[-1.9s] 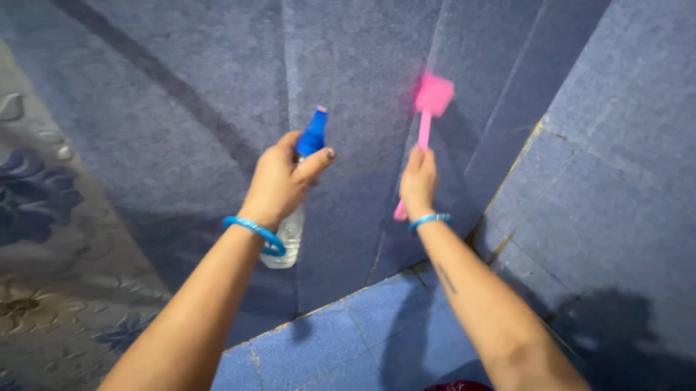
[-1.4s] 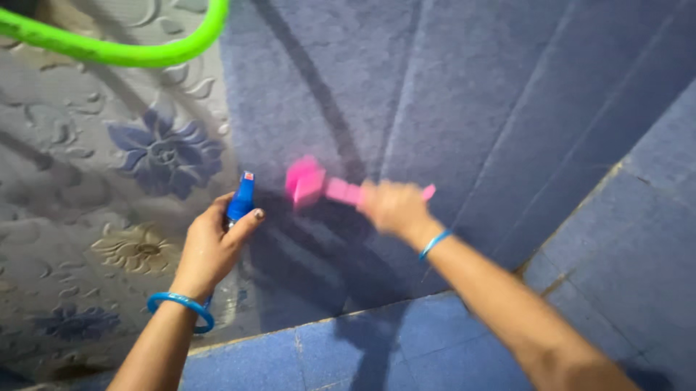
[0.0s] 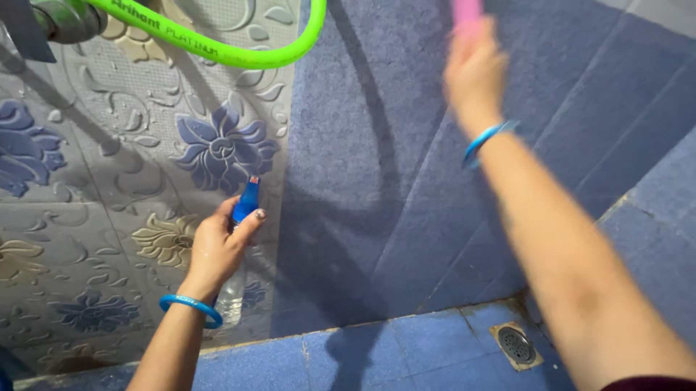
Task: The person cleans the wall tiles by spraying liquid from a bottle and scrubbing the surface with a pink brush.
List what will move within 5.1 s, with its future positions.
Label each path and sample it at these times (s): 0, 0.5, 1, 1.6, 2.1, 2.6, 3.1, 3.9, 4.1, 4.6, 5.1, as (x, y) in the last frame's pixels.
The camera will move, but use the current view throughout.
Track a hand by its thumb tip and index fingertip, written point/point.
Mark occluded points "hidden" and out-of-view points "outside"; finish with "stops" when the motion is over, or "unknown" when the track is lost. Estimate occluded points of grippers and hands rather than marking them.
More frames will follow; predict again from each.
clear spray bottle with blue nozzle: (238, 252) (229, 253) (302, 92) outside outside (307, 11) (292, 33) (289, 73) (266, 71) (284, 97) (287, 124)
pink scrub brush: (468, 16) (501, 2) outside outside outside outside outside outside outside (464, 49) (369, 99)
left hand: (262, 213)/(250, 201) (249, 215)/(241, 204) (346, 37)/(324, 52) outside outside outside outside outside/(316, 5) outside/(298, 9) (332, 25)/(310, 36) (332, 61)/(310, 67)
right hand: (458, 46)/(468, 37) outside/(495, 5) (434, 4)/outside outside outside outside outside (411, 15)/outside outside (462, 75)/(474, 66) (385, 108)/(399, 97)

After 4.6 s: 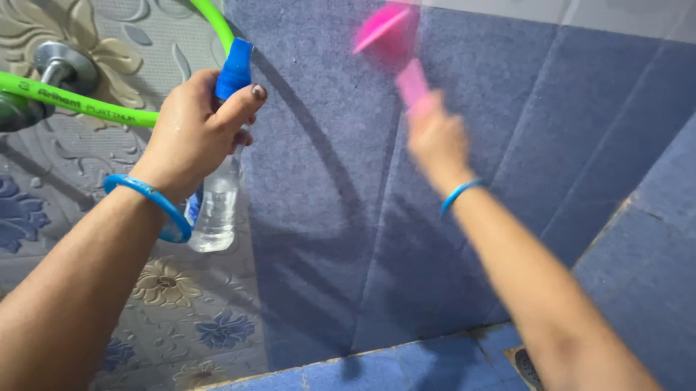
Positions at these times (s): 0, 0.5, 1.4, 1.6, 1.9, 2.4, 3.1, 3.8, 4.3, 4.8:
clear spray bottle with blue nozzle: (223, 155) (233, 178) (211, 200) (231, 205) (216, 216) (232, 243) (214, 264) (230, 270) (333, 202) (390, 197)
pink scrub brush: (413, 87) (329, 141) (543, 52) (409, 95) (509, 82) (348, 195) (451, 51) (436, 82) (469, 18) (514, 87)
left hand: (257, 91)/(246, 100) (267, 119)/(254, 124) (243, 146)/(231, 151) (261, 152)/(250, 153) (248, 167)/(236, 161) (263, 196)/(253, 189) (246, 216)/(236, 208) (256, 230)/(248, 219) (358, 195)/(346, 165) (409, 193)/(399, 168)
right hand: (415, 111)/(427, 101) (345, 147)/(358, 136) (514, 45)/(512, 56) (409, 124)/(420, 118) (489, 99)/(496, 104) (362, 198)/(371, 186) (429, 78)/(441, 78) (423, 110)/(436, 96) (463, 32)/(473, 1) (498, 123)/(525, 90)

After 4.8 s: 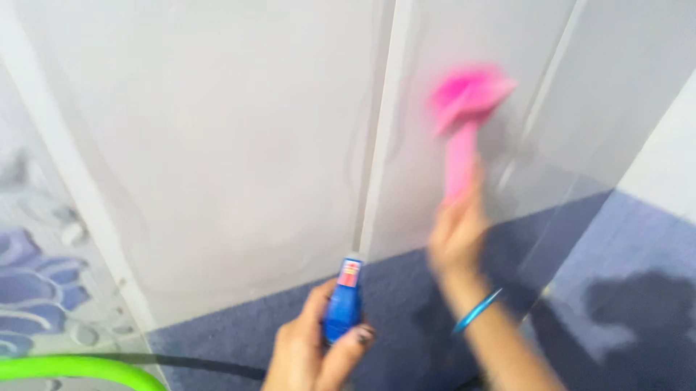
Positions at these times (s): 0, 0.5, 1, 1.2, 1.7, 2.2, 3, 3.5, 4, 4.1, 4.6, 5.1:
clear spray bottle with blue nozzle: (341, 337) (165, 303) outside (11, 112) outside outside outside outside hidden hidden hidden hidden
pink scrub brush: (461, 168) (443, 136) (502, 102) (343, 89) (334, 90) (443, 73) (300, 101) (25, 141) (56, 96) outside outside (56, 93)
left hand: (362, 333)/(348, 289) (195, 230)/(191, 214) outside/(19, 87) outside/(97, 12) outside outside outside unknown
right hand: (448, 207)/(472, 172) (424, 166)/(451, 133) (456, 126)/(491, 87) (343, 143)/(364, 84) (334, 142)/(346, 91) (405, 113)/(453, 68) (286, 133)/(315, 80) (94, 173)/(49, 112) (98, 139)/(73, 38) (121, 16)/outside outside (114, 121)/(67, 57)

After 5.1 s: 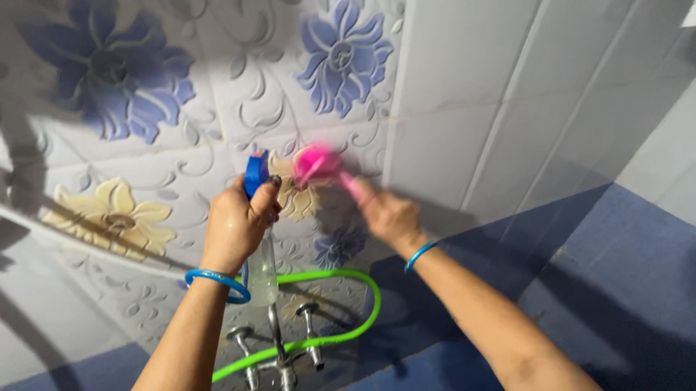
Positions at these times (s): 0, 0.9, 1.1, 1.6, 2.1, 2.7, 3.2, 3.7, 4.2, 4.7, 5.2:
clear spray bottle with blue nozzle: (261, 230) (309, 207) (331, 203) (360, 197) (395, 190) (442, 171) (433, 184) (429, 205) (422, 208) (399, 212) (388, 182)
pink scrub brush: (356, 189) (360, 204) (355, 196) (353, 200) (449, 171) (435, 188) (500, 187) (512, 194) (489, 177) (489, 119) (460, 121)
left hand: (275, 180)/(270, 195) (326, 155)/(316, 167) (347, 154)/(336, 167) (373, 149)/(362, 161) (413, 146)/(399, 158) (471, 130)/(447, 145) (461, 143)/(440, 158) (450, 182)/(431, 174) (429, 198)/(419, 177) (416, 181)/(406, 177) (415, 148)/(400, 145)
right hand: (372, 198)/(366, 178) (379, 211)/(364, 194) (371, 203)/(363, 188) (404, 195)/(408, 186) (448, 188)/(458, 166) (440, 203)/(450, 185) (490, 202)/(505, 187) (501, 201)/(507, 194) (478, 206)/(479, 196) (478, 162)/(488, 142) (455, 166)/(465, 142)

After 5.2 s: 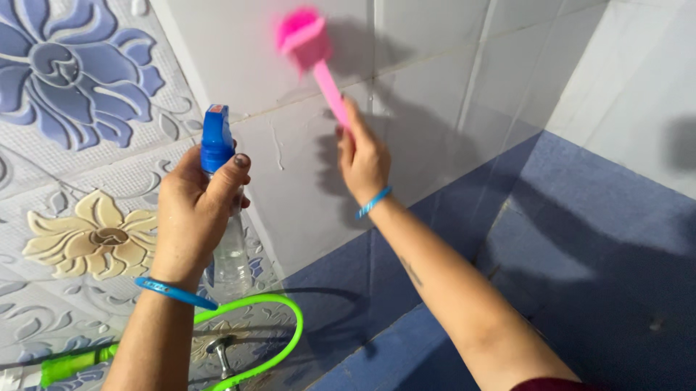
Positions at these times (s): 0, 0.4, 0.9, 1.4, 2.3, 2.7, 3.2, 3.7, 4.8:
clear spray bottle with blue nozzle: (226, 206) (262, 218) (316, 194) (370, 164) (445, 156) (465, 129) (438, 144) (358, 167) (332, 171)
pink scrub brush: (333, 98) (335, 220) (376, 226) (385, 213) (468, 136) (446, 135) (461, 134) (446, 170) (393, 170)
left hand: (246, 159)/(239, 153) (285, 170)/(275, 167) (343, 150)/(332, 154) (403, 122)/(385, 129) (490, 117)/(459, 112) (518, 94)/(481, 95) (482, 98)/(457, 101) (391, 122)/(373, 125) (357, 134)/(345, 127)
right hand: (340, 151)/(343, 122) (358, 231)/(350, 210) (386, 235)/(383, 213) (394, 217)/(395, 193) (466, 151)/(470, 140) (447, 155)/(450, 140) (452, 156)/(457, 144) (438, 184)/(445, 172) (406, 195)/(407, 172)

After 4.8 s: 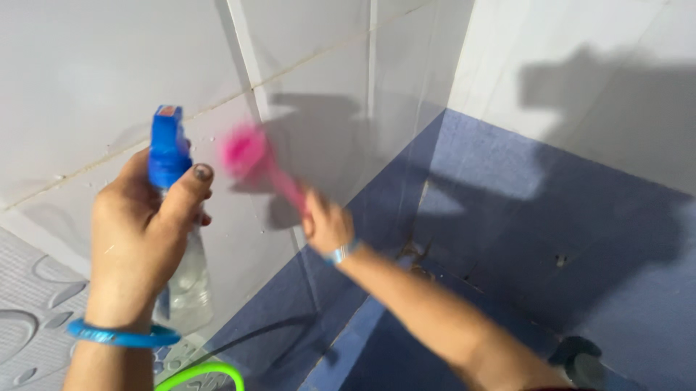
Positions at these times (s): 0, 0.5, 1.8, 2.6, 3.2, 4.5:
clear spray bottle with blue nozzle: (181, 223) (190, 240) (311, 206) (356, 191) (379, 143) (328, 205)
pink scrub brush: (288, 190) (272, 156) (378, 135) (370, 167) (391, 182) (422, 19)
left hand: (201, 172)/(191, 163) (206, 186)/(204, 185) (345, 149)/(327, 151) (389, 139)/(365, 134) (424, 87)/(394, 92) (357, 158)/(329, 153)
right hand: (308, 213)/(304, 189) (284, 189)/(285, 166) (368, 144)/(368, 145) (365, 175)/(366, 170) (384, 176)/(381, 181) (417, 43)/(413, 48)

